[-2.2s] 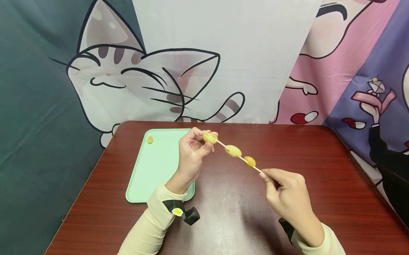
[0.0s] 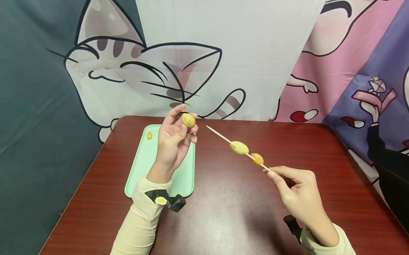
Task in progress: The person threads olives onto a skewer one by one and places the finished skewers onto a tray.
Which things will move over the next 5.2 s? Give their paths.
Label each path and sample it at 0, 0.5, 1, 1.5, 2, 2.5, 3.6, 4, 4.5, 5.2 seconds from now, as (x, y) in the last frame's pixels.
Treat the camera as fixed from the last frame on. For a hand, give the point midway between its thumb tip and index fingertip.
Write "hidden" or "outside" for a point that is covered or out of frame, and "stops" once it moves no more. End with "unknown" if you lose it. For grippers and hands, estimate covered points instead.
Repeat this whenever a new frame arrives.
wooden skewer: (246, 154) (244, 154) (242, 153) (242, 153) (242, 156) (238, 156) (237, 155) (237, 155) (235, 156) (235, 157)
orange-brown olive: (257, 159) (255, 158) (254, 158) (255, 158) (255, 161) (250, 161) (249, 159) (248, 159) (245, 162) (244, 163)
large pale yellow olive: (239, 147) (238, 148) (236, 148) (237, 148) (237, 150) (232, 152) (231, 149) (231, 149) (229, 152) (228, 153)
yellow olive: (189, 120) (193, 121) (198, 122) (198, 123) (200, 128) (201, 132) stops
left hand: (185, 116) (189, 119) (194, 120) (195, 122) (198, 127) (200, 133) (204, 134) (202, 134) (203, 137) (202, 137)
right hand: (268, 175) (267, 174) (266, 174) (266, 173) (266, 174) (261, 175) (261, 173) (259, 172) (256, 174) (254, 176)

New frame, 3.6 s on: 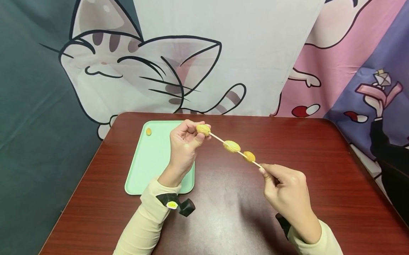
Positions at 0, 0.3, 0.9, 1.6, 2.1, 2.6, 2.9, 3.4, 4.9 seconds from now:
wooden skewer: (238, 152) (237, 151) (236, 153) (235, 154) (236, 152) (233, 158) (233, 154) (233, 153) (231, 145)
orange-brown olive: (249, 156) (249, 156) (246, 159) (245, 160) (247, 157) (241, 165) (241, 160) (242, 157) (238, 151)
large pale yellow olive: (231, 146) (231, 146) (229, 149) (228, 150) (229, 148) (225, 154) (226, 151) (225, 147) (223, 139)
yellow olive: (203, 130) (202, 130) (203, 132) (203, 131) (203, 132) (206, 136) (206, 134) (207, 134) (213, 129)
left hand: (203, 131) (202, 131) (202, 134) (202, 134) (202, 135) (204, 139) (205, 138) (207, 138) (230, 143)
right hand: (262, 170) (260, 169) (257, 171) (255, 173) (257, 169) (252, 177) (253, 171) (251, 171) (247, 164)

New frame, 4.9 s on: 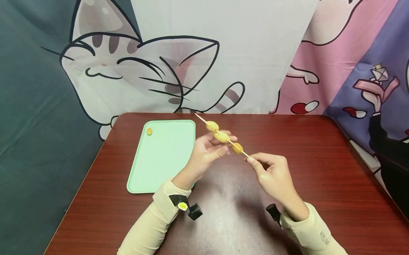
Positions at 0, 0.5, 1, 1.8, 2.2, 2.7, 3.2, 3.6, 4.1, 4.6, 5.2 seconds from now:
wooden skewer: (230, 142) (218, 136) (214, 141) (219, 141) (220, 143) (219, 145) (219, 146) (219, 147) (213, 144) (215, 144) (217, 148)
orange-brown olive: (237, 148) (224, 140) (233, 152) (242, 153) (241, 155) (240, 159) (240, 160) (240, 160) (233, 159) (238, 160) (238, 163)
large pale yellow olive: (222, 137) (206, 132) (202, 137) (206, 139) (207, 140) (206, 141) (207, 142) (207, 142) (221, 151) (224, 150) (224, 155)
yellow olive: (212, 127) (195, 125) (190, 130) (194, 131) (196, 132) (196, 134) (196, 134) (196, 135) (189, 131) (192, 131) (193, 136)
left hand: (229, 140) (224, 139) (233, 148) (206, 136) (209, 137) (209, 139) (209, 141) (209, 141) (223, 149) (194, 129) (192, 136)
right hand: (246, 161) (245, 157) (242, 158) (246, 159) (245, 161) (244, 165) (243, 166) (243, 166) (237, 164) (242, 163) (242, 168)

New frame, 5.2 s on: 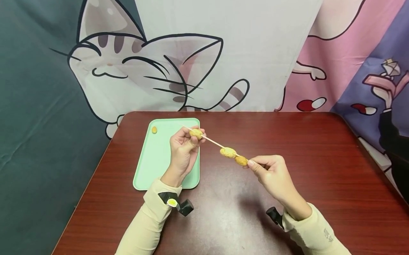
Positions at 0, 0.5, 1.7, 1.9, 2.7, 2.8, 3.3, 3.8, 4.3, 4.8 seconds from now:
wooden skewer: (221, 146) (222, 147) (227, 150) (227, 148) (223, 141) (222, 139) (224, 139) (222, 135) stops
orange-brown olive: (242, 161) (241, 161) (242, 164) (242, 163) hidden hidden hidden (239, 142) stops
large pale yellow olive: (228, 152) (229, 153) (231, 155) (230, 154) hidden hidden hidden (225, 139) stops
yellow olive: (196, 133) (197, 135) (205, 131) (205, 130) (212, 136) (213, 135) (214, 137) (203, 132) (204, 132) (205, 129)
left hand: (196, 133) (197, 134) (205, 130) (205, 129) (211, 136) (213, 136) (213, 137) (202, 132) (205, 131) (207, 127)
right hand: (246, 165) (246, 166) (216, 148) (218, 146) (225, 142) (223, 141) (224, 138) (254, 145) (252, 143) (250, 144)

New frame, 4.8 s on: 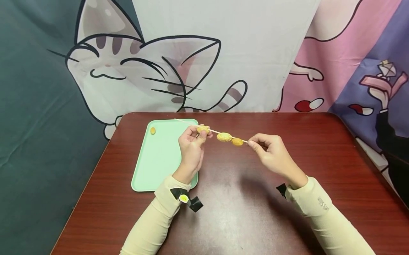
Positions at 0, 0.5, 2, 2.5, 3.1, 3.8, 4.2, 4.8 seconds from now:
wooden skewer: (219, 133) (223, 135) (232, 128) (244, 134) (252, 139) (247, 143) (249, 142) (251, 143)
orange-brown olive: (237, 142) (241, 142) (247, 138) (258, 144) (269, 150) (268, 154) (270, 155) (272, 155)
large pale yellow olive: (224, 137) (228, 138) (234, 132) (246, 137) (255, 143) (253, 147) (255, 147) (256, 148)
yellow olive: (203, 130) (207, 131) (224, 125) (235, 129) (245, 136) stops
small golden olive: (153, 131) (153, 131) (153, 131) (168, 125) (186, 117) (193, 121) stops
left hand: (205, 128) (207, 131) (199, 126) (153, 130) (187, 118) (193, 122) (196, 119) (195, 118)
right hand: (248, 145) (251, 145) (258, 141) (270, 148) (281, 155) (281, 159) stops

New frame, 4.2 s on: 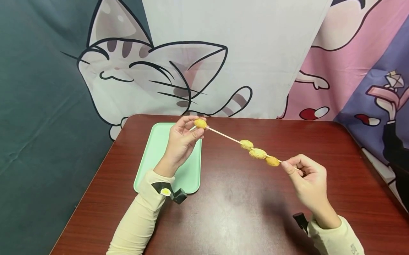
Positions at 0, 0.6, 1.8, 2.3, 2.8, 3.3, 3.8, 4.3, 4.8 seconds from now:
wooden skewer: (252, 148) (254, 149) (250, 153) (247, 153) (244, 152) (243, 152) (240, 151) (237, 146) (236, 136)
orange-brown olive: (273, 161) (275, 162) (271, 166) (267, 166) (263, 166) (261, 166) (257, 165) (256, 159) (252, 148)
large pale yellow olive: (258, 153) (260, 154) (256, 158) (252, 158) (249, 157) (248, 157) (243, 156) (242, 151) (239, 141)
yellow olive: (247, 145) (248, 145) (244, 148) (241, 149) (238, 147) (237, 148) (233, 146) (230, 143) (230, 133)
small golden olive: (201, 123) (201, 125) (201, 129) (203, 131) (204, 132) (210, 134) (215, 137) (216, 139) (218, 129)
left hand: (201, 123) (199, 122) (200, 126) (201, 130) (202, 132) (207, 136) (213, 139) (215, 138) (210, 140)
right hand: (285, 167) (287, 167) (285, 173) (279, 173) (275, 173) (273, 172) (268, 171) (266, 164) (261, 151)

